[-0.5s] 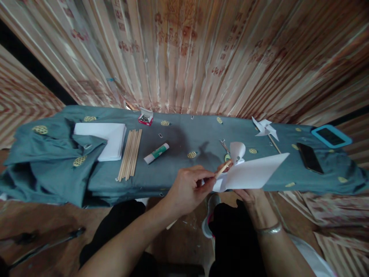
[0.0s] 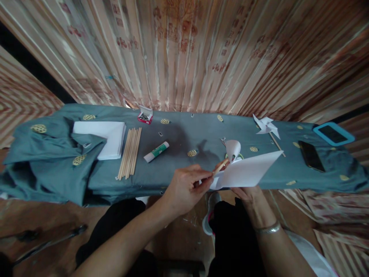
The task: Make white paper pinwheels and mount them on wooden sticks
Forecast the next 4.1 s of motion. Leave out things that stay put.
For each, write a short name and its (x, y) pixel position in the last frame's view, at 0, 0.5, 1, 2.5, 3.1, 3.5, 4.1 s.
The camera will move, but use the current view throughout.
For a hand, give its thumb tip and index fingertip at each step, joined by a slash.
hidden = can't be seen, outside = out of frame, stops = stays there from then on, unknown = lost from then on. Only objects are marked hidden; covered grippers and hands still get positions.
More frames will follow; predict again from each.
white paper pinwheel: (238, 168) (216, 167) (197, 177) (186, 180) (187, 179) stops
wooden stick: (203, 185) (186, 195) (175, 218) (180, 211) (183, 212) stops
left hand: (213, 179)/(217, 180) (202, 177)/(206, 181) (196, 191)/(192, 199) (185, 192)/(186, 198) stops
right hand: (227, 166)/(225, 165) (214, 166)/(214, 167) (200, 180)/(199, 177) (189, 177)/(192, 179) (188, 176)/(193, 177) stops

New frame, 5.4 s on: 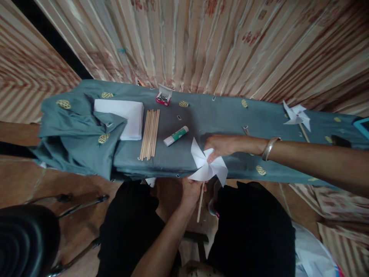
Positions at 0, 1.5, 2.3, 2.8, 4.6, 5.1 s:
left hand: (206, 177)/(206, 181) (210, 174)/(205, 178) (208, 174)/(206, 179) (209, 173)/(206, 179) (213, 168)/(211, 178) unknown

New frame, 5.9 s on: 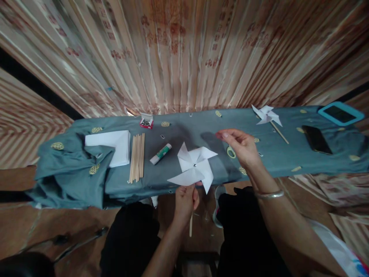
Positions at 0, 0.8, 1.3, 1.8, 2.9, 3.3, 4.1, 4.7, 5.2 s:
white paper pinwheel: (194, 165) (202, 140) (208, 142) (212, 140) (213, 140) (213, 141) (212, 139) (207, 145) (210, 148)
wooden stick: (192, 202) (199, 170) (203, 169) (204, 166) (203, 164) (203, 165) (203, 163) (199, 165) (197, 156)
left hand: (199, 179)/(201, 188) (205, 156)/(207, 159) (210, 158)/(207, 164) (214, 158)/(208, 162) (211, 161)/(205, 162) (210, 162)/(204, 162) (209, 159)/(204, 161) (205, 160)/(201, 159) (202, 160)/(198, 156)
right hand: (220, 135)/(217, 136) (224, 139)/(216, 138) (213, 140)/(211, 144) (215, 139)/(214, 142) (214, 140)/(213, 141) (214, 140)/(213, 140) (215, 139)/(213, 140) (209, 144)/(209, 143) (212, 148)/(212, 145)

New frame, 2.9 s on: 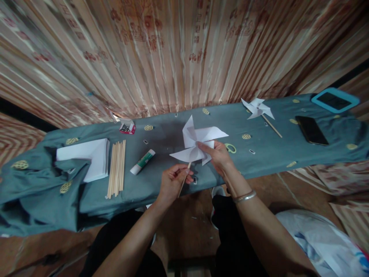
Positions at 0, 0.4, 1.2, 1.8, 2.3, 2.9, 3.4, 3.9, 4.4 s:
white paper pinwheel: (196, 143) (197, 144) (195, 142) (190, 149) (192, 153) (191, 160) (189, 167) (205, 179) (201, 196)
wooden stick: (187, 172) (187, 172) (187, 170) (183, 173) (181, 162) (175, 153) (176, 152) (183, 161) (184, 170)
left hand: (194, 168)/(190, 168) (194, 169)/(189, 168) (192, 166)/(189, 167) (189, 167)/(187, 165) (185, 166)/(183, 162) (187, 168)/(181, 158) (179, 166)/(180, 163) (181, 173)/(183, 169) (180, 178)/(185, 176)
right hand: (196, 144)/(198, 144) (197, 143)/(198, 143) (197, 142)/(197, 143) (191, 149)/(193, 147) (194, 154)/(196, 149) (193, 163)/(195, 158) (195, 171)/(191, 171) (215, 177)/(202, 169) (210, 190)/(195, 185)

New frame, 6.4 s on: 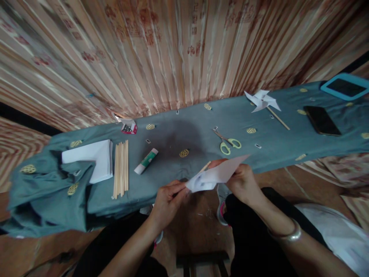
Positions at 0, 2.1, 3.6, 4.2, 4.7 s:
wooden stick: (195, 177) (192, 207) stops
left hand: (190, 188)/(195, 195) (198, 197)/(200, 201) stops

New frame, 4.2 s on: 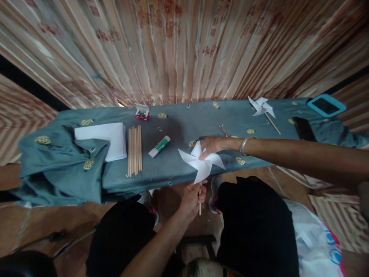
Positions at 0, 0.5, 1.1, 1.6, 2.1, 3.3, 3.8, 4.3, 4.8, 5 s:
white paper pinwheel: (200, 159) (200, 159) (199, 159) (199, 159) (200, 158) (196, 117) (197, 114) (194, 112) (190, 113) (195, 117)
wooden stick: (200, 188) (200, 187) (200, 187) (201, 187) (202, 185) (196, 149) (195, 144) (195, 141) (192, 139) (194, 142)
left hand: (207, 181)/(207, 183) (207, 179)/(207, 183) (206, 179)/(207, 183) (206, 178)/(208, 182) (207, 177)/(208, 182) (204, 144)/(202, 145) (199, 138)/(199, 141) (199, 144)/(196, 140) (194, 144)/(193, 143) (196, 147)/(195, 144)
right hand: (200, 161)/(203, 156) (200, 160)/(202, 156) (199, 160)/(202, 155) (199, 160)/(202, 156) (199, 159)/(202, 156) (217, 134)/(213, 139) (192, 153)/(191, 155) (193, 147)/(191, 150) (214, 130)/(213, 133) (220, 125)/(220, 121)

